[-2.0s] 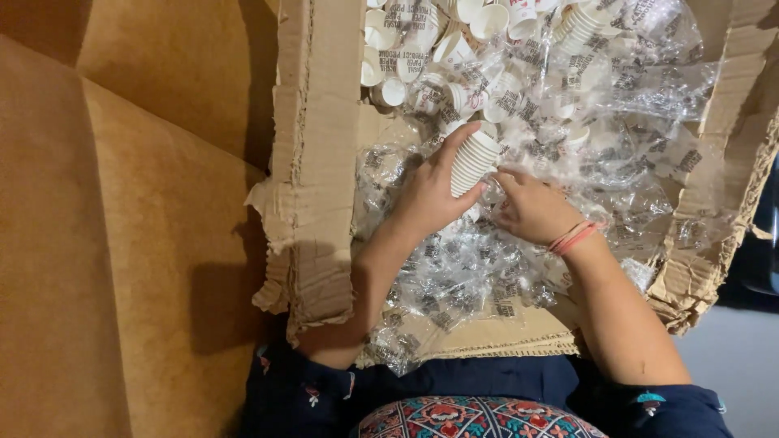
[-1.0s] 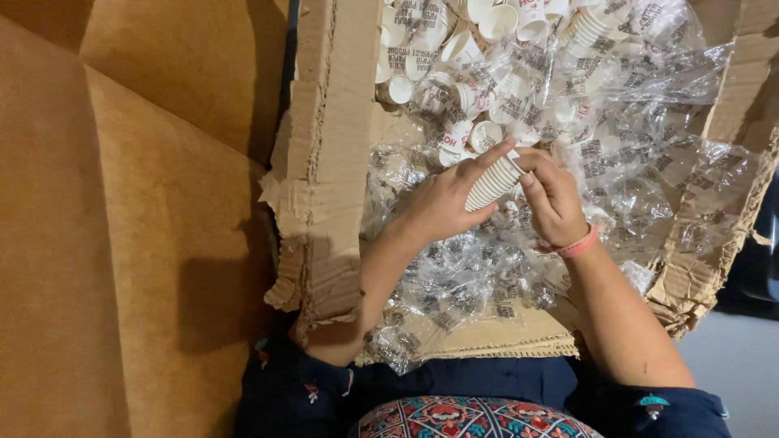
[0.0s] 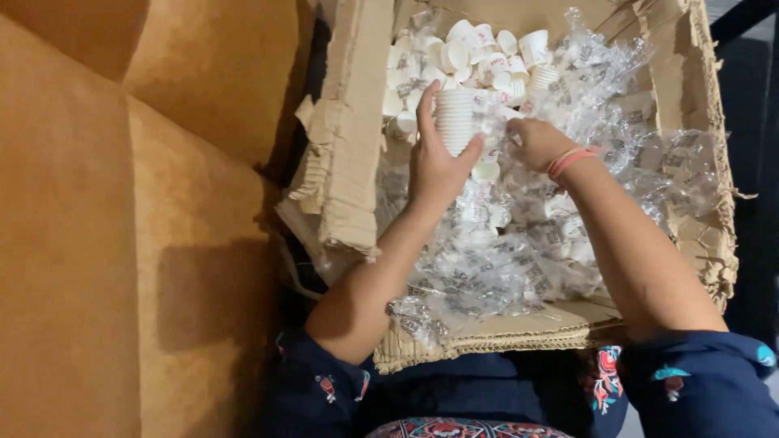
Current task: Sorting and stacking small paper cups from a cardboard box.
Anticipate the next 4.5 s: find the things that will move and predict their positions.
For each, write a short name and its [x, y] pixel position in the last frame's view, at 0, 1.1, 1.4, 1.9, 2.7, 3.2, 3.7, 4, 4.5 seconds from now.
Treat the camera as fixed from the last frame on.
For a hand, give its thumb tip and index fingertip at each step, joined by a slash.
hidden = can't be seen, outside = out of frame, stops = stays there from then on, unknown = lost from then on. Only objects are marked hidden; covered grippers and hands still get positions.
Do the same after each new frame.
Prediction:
tall stack of white paper cups: [454, 119] [436, 153] [494, 135] [480, 176] [498, 185] [504, 187] [507, 188] [486, 161] [482, 169]
white paper cup with red print: hidden [549, 208] [544, 186] [567, 149] [531, 166] [558, 151] [524, 168] hidden hidden
left hand: [479, 138]/[431, 83] [447, 175]/[434, 116] [501, 163]/[493, 88] [485, 200]/[486, 142] [500, 211]/[515, 144] [516, 218]/[514, 143] [518, 216]/[519, 144] [504, 186]/[490, 127] [494, 189]/[484, 131]
right hand: [508, 145]/[505, 130] [577, 218]/[567, 205] [571, 193]/[568, 181] [583, 161]/[588, 150] [550, 176]/[550, 171] [579, 167]/[588, 162] [551, 181]/[543, 167] [529, 188]/[520, 162] [554, 153]/[557, 149]

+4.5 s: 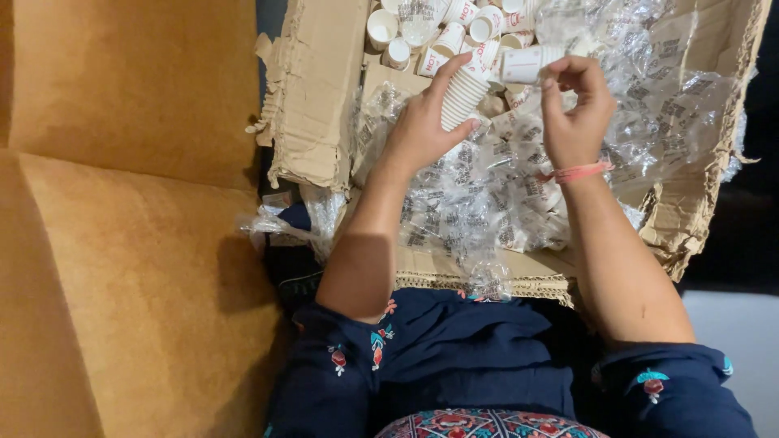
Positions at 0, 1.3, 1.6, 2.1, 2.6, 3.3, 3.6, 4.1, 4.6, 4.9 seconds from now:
tall stack of white paper cups: [461, 99] [474, 119] [480, 120] [480, 117] [477, 114] [479, 118] [439, 75] [488, 118] [541, 77] [595, 69]
short stack of white paper cups: [529, 64] [511, 97] [513, 99] [511, 98] [541, 82] [529, 83] [523, 58] hidden hidden hidden
left hand: [475, 123]/[464, 52] [483, 154]/[496, 78] [482, 157]/[498, 77] [488, 156]/[496, 78] [485, 149]/[485, 71] [487, 154]/[494, 78] [467, 105]/[431, 37] [496, 168]/[486, 91] [489, 140]/[457, 75] [498, 174]/[507, 148]
right hand: [543, 81]/[546, 75] [522, 111]/[525, 93] [526, 115]/[526, 97] [515, 119]/[523, 101] [555, 102]/[564, 85] [527, 105]/[546, 87] [528, 96]/[548, 60] [537, 114]/[478, 116] [538, 104]/[536, 74] [578, 95]/[584, 75]

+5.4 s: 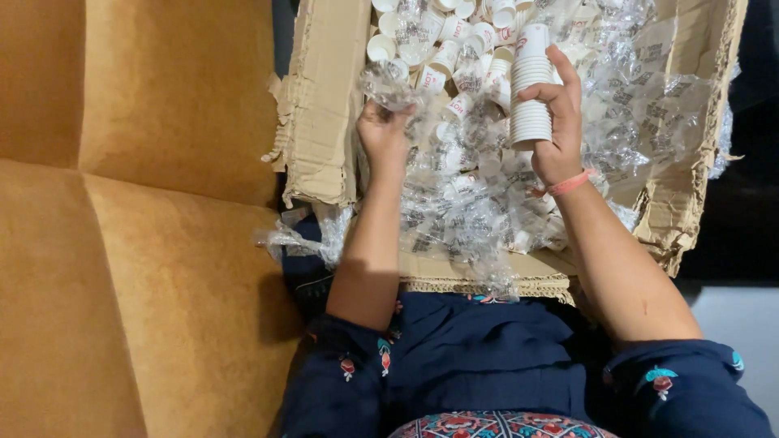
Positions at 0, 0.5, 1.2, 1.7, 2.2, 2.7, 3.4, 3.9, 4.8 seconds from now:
tall stack of white paper cups: [532, 88] [544, 105] [532, 118] [531, 120] [544, 112] [511, 128] [483, 139] [476, 137] [474, 129]
clear printed plastic sleeve: [387, 90] [401, 96] [412, 93] [426, 99] [427, 98] [422, 94] [452, 103] [458, 85] [469, 82]
left hand: [403, 103]/[400, 98] [378, 88]/[399, 87] [379, 86]/[403, 65] [399, 82]/[420, 70] [443, 103]/[433, 83] [433, 101]/[424, 80] [456, 116]/[462, 105] [463, 123]/[476, 112] [494, 148]/[488, 137]
right hand: [530, 114]/[524, 98] [573, 91]/[559, 97] [576, 111]/[550, 111] [571, 108]/[551, 115] [573, 101]/[564, 107] [543, 121]/[525, 120] [484, 167]/[486, 102] [482, 170]/[490, 111] [506, 157]/[507, 112]

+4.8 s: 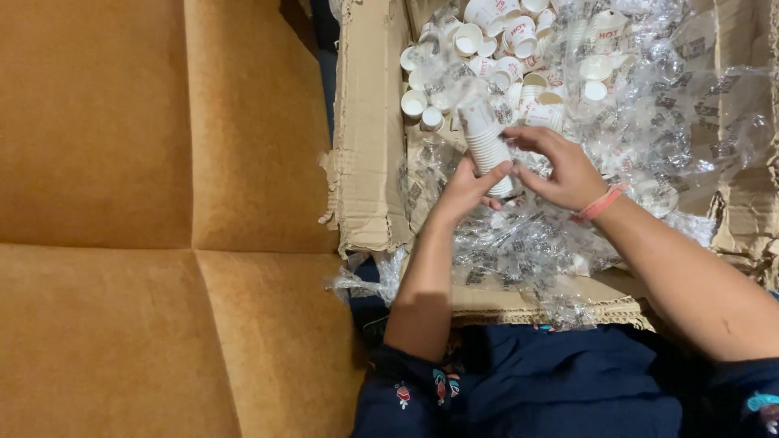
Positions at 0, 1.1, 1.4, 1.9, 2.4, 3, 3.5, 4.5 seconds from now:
tall stack of white paper cups: [487, 148] [516, 129] [510, 126] [495, 117] [514, 123] [519, 123] [524, 139] [514, 139]
clear printed plastic sleeve: [472, 107] [529, 103] [519, 100] [499, 93] [523, 104] [527, 109] [531, 136] [516, 136]
left hand: [508, 163]/[504, 152] [481, 142]/[492, 128] [486, 147]/[487, 139] [489, 148]/[473, 126] [509, 163]/[483, 128] [484, 148]/[486, 133] [454, 134]/[466, 117] [505, 178]/[488, 120]
right hand: [520, 171]/[510, 130] [524, 163]/[530, 156] [516, 158]/[535, 142] [507, 175]/[508, 164] [515, 157]/[520, 146] [526, 145]/[531, 141] [559, 129]/[560, 133] [536, 128]/[546, 118]

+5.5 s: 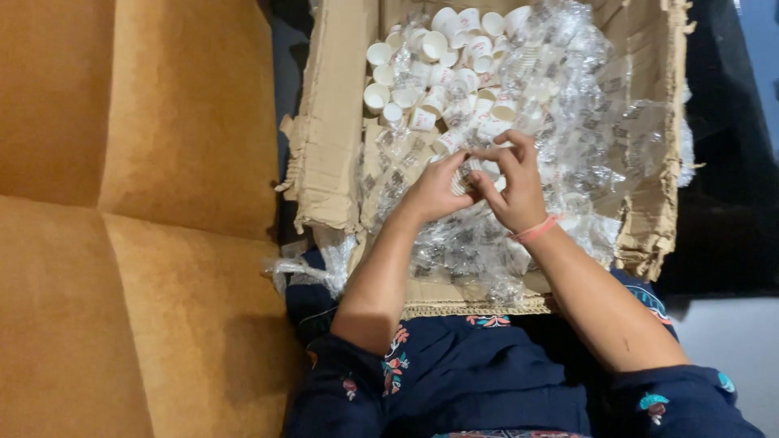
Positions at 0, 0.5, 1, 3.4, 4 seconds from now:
tall stack of white paper cups: [477, 180] [457, 176] [449, 142] hidden hidden
clear printed plastic sleeve: [477, 179] [458, 174] [453, 142] hidden hidden
left hand: [477, 195]/[472, 155] [458, 162]/[468, 132] [468, 153]/[459, 119] [371, 112]/[411, 98] [388, 106]/[426, 97]
right hand: [473, 174]/[477, 154] [481, 146]/[474, 147] [477, 156]/[487, 123] unknown

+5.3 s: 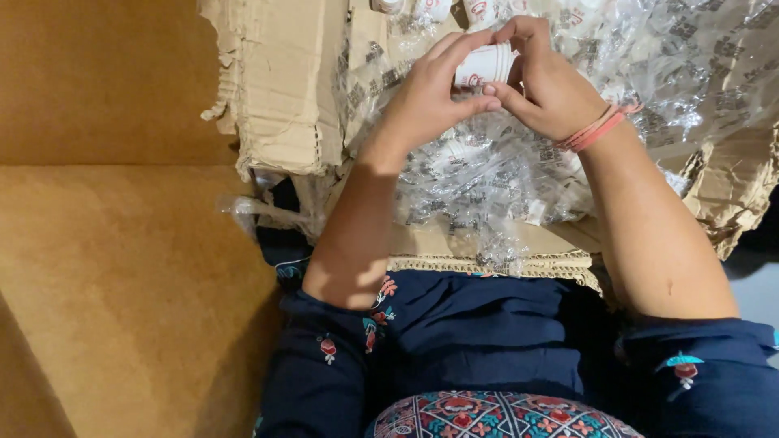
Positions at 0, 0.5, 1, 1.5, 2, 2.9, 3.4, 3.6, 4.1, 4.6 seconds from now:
small stack of paper cups with red print: [475, 68] [451, 65] [462, 95] [461, 93] [468, 88] [467, 86] [466, 72] [463, 72] [470, 77] [452, 66]
nested paper cups with red logo: [499, 63] [537, 14] [485, 93] [492, 87] [481, 85] [476, 82] hidden hidden hidden hidden
white paper cup with red print: hidden hidden hidden hidden hidden hidden hidden outside [481, 68] [458, 56]
left hand: [501, 109]/[490, 25] [466, 84]/[466, 37] [496, 124]/[488, 69] [494, 123]/[486, 80] [502, 114]/[497, 34] [497, 115]/[500, 34] [493, 92]/[478, 44] [491, 90]/[479, 36] [496, 102]/[493, 26] [479, 86]/[460, 32]
right hand: [491, 86]/[511, 33] [531, 47]/outside [479, 123]/[478, 68] [496, 112]/[505, 61] [476, 111]/[488, 67] [487, 105]/[479, 88] [517, 90]/[526, 74] [576, 12]/[586, 4] [504, 90]/[485, 73] [518, 66]/[522, 52]

